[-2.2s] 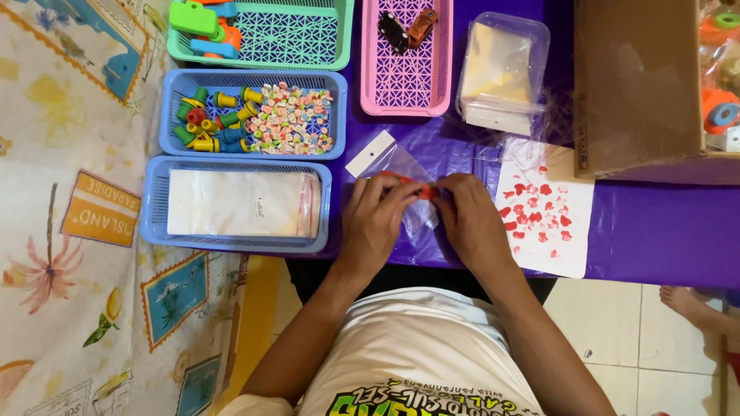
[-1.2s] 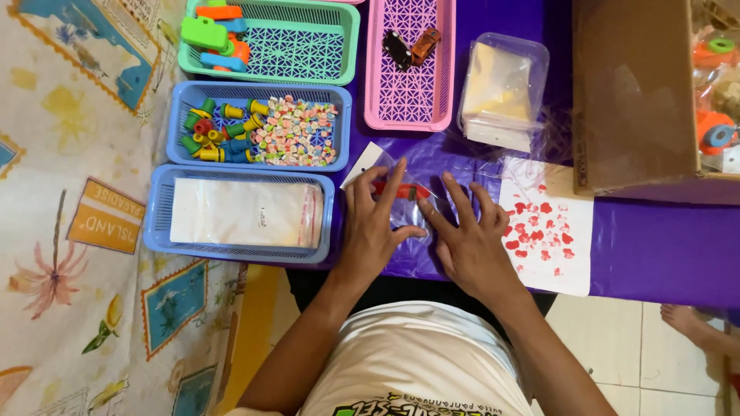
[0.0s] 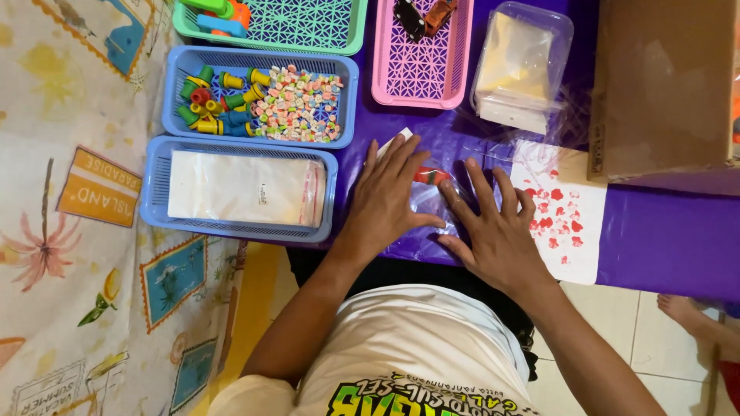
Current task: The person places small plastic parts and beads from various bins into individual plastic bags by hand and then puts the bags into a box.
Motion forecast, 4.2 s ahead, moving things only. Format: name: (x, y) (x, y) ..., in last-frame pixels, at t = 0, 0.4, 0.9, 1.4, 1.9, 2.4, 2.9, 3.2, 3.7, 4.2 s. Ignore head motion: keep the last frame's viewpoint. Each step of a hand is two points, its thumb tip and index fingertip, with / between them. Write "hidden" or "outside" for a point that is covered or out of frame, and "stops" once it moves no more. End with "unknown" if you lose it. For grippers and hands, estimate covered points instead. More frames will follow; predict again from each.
red toy car: (428, 177) (436, 175) (437, 175) (431, 169) (454, 195) (451, 202) (444, 216) stops
clear bag with white header: (425, 187) (427, 191) (434, 191) (442, 185) (458, 196) (452, 202) (447, 213) (443, 218) (439, 211) (435, 221)
left hand: (442, 227)/(427, 153) (443, 228)/(436, 160) (447, 190)/(446, 158) (441, 179)/(442, 164) (446, 173)/(445, 168) (437, 173)/(442, 170) (442, 192)/(447, 176) (434, 177)/(438, 167) (436, 176)/(435, 170) (446, 189)/(449, 175)
right hand: (438, 239)/(443, 184) (431, 238)/(438, 180) (447, 232)/(446, 186) (478, 217)/(474, 183) (482, 189)/(487, 192) (485, 188)/(491, 197) (486, 179)/(488, 181) (477, 184)/(475, 188) (481, 182)/(491, 176) (453, 182)/(453, 173)

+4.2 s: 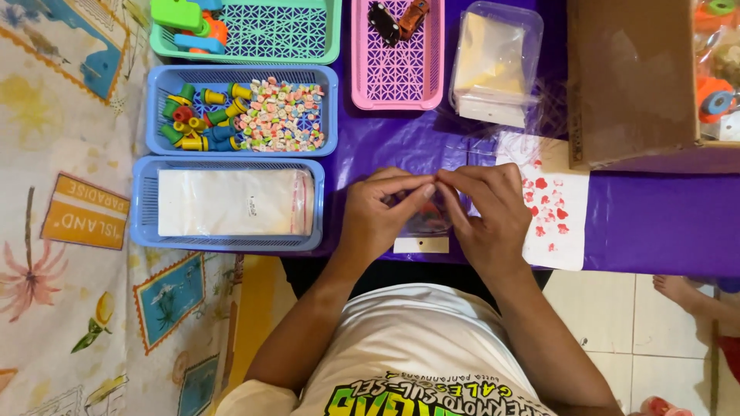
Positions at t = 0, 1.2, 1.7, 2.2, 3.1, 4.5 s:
red toy car: (429, 211) (414, 200) (412, 197) (416, 199) (425, 211) (434, 215)
clear bag with white header: (424, 220) (416, 201) (415, 200) (419, 203) (429, 213) (435, 218)
thin clear adhesive backing strip: hidden (469, 153) (543, 125) hidden hidden hidden
left hand: (433, 187)/(435, 173) (399, 169)/(403, 156) (388, 162)/(394, 151) (394, 162)/(399, 151) (406, 175)/(410, 160) (416, 175)/(421, 168)
right hand: (439, 180)/(438, 172) (519, 140)/(520, 141) (536, 127)/(535, 121) (561, 135)/(563, 95) (456, 177)/(456, 170) (467, 180)/(463, 171)

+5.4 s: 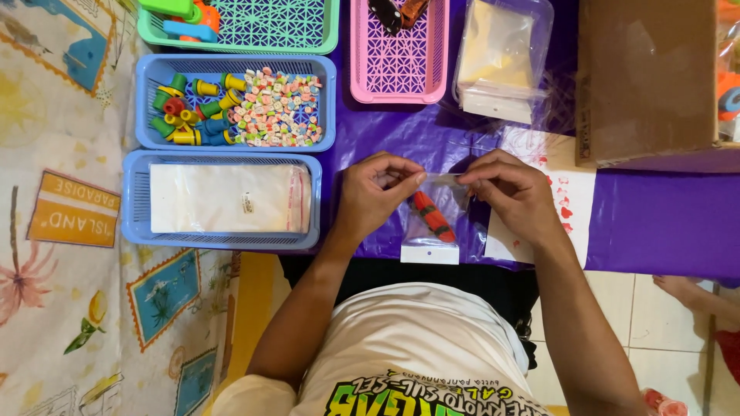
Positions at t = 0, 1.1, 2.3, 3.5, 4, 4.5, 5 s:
clear bag with white header: (432, 218) (421, 221) (420, 228) (427, 223) (431, 223) (443, 220) (431, 220)
left hand: (422, 177)/(420, 165) (421, 170)/(420, 152) (440, 193)/(441, 162) (435, 185)/(440, 153) (436, 189)/(440, 154) (436, 187)/(437, 147) (432, 186)/(432, 141)
right hand: (471, 180)/(462, 177) (469, 190)/(455, 186) (464, 195)/(451, 194) (459, 190)/(455, 168) (460, 193)/(456, 175) (460, 189)/(451, 167) (461, 190)/(461, 170)

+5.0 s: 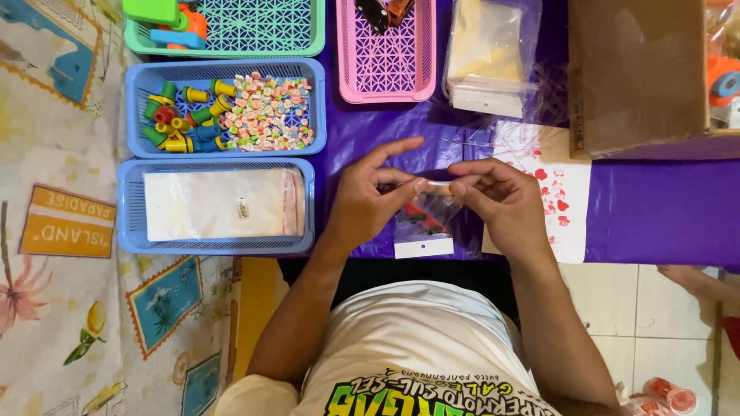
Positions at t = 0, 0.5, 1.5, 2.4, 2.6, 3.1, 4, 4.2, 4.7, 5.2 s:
red toy car: (422, 217) (419, 218) (429, 234) (417, 229) (418, 225) (418, 228) (420, 225) (427, 222) (430, 220) (431, 227)
clear bag with white header: (424, 220) (421, 222) (432, 237) (417, 230) (418, 227) (417, 231) (417, 229) (424, 225) (430, 225) (430, 232)
left hand: (423, 186)/(421, 140) (425, 186)/(422, 144) (424, 204)/(427, 156) (419, 201)/(405, 139) (410, 197)/(400, 135) (425, 203)/(409, 137) (428, 199)/(399, 126) (420, 194)/(397, 129) (419, 191)/(398, 132) (421, 204)/(413, 142)
right hand: (453, 187)/(452, 167) (444, 196)/(449, 166) (438, 206)/(440, 176) (443, 198)/(438, 172) (451, 193)/(445, 167) (446, 194)/(444, 165) (452, 199)/(449, 167) (459, 197)/(456, 165) (460, 200)/(457, 159) (461, 210)/(460, 180)

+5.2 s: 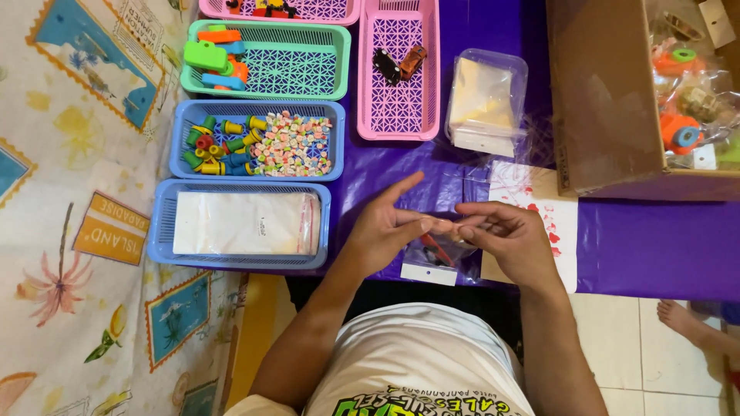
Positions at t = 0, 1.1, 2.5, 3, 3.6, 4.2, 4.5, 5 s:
red toy car: (435, 247) (433, 247) (436, 242) (439, 244) (437, 252) (440, 234) (507, 213) (689, 66)
clear bag with white header: (434, 252) (432, 251) (433, 244) (437, 248) (437, 255) (444, 246) (507, 226) (689, 78)
left hand: (427, 225)/(420, 173) (426, 221)/(415, 171) (426, 218)/(400, 161) (425, 221)/(411, 167) (425, 221)/(420, 168) (416, 201)/(411, 155) (426, 203)/(425, 168) (445, 215)/(449, 178)
right hand: (462, 234)/(461, 207) (456, 227)/(459, 202) (466, 223)/(462, 197) (470, 226)/(467, 201) (473, 228)/(460, 204) (455, 244)/(454, 228) (512, 222)/(518, 204) outside

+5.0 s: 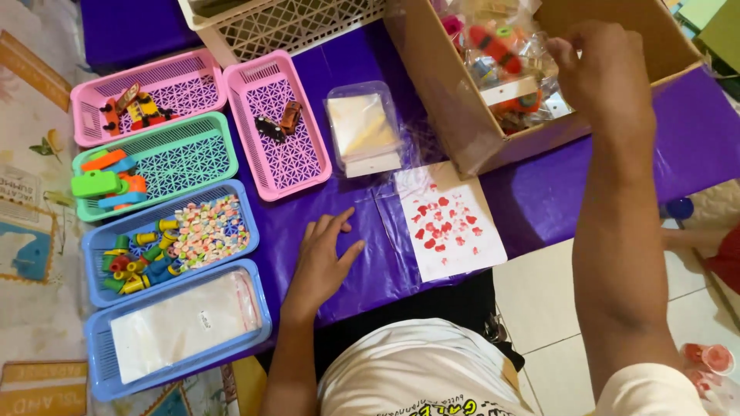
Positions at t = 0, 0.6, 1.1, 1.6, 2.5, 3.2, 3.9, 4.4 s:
red toy car: (495, 50) (465, 73) stops
clear bag with white header: (499, 58) (483, 76) stops
empty clear plastic bag: hidden hidden hidden hidden (353, 134) (410, 142) (343, 235) (342, 239)
left hand: (361, 244)/(353, 209) (359, 250)/(350, 212) (356, 250)/(348, 211) (354, 250)/(348, 212) (353, 251)/(348, 214) (351, 242)/(336, 204) (328, 235)/(326, 222) (313, 254)/(331, 242)
right hand: (551, 35)/(552, 43) (384, 154)/(374, 146) (376, 153)/(374, 148) (376, 155)/(372, 149) (373, 146)/(368, 140) (381, 131)/(376, 124) (353, 217)/(353, 207) (367, 228)/(359, 228)

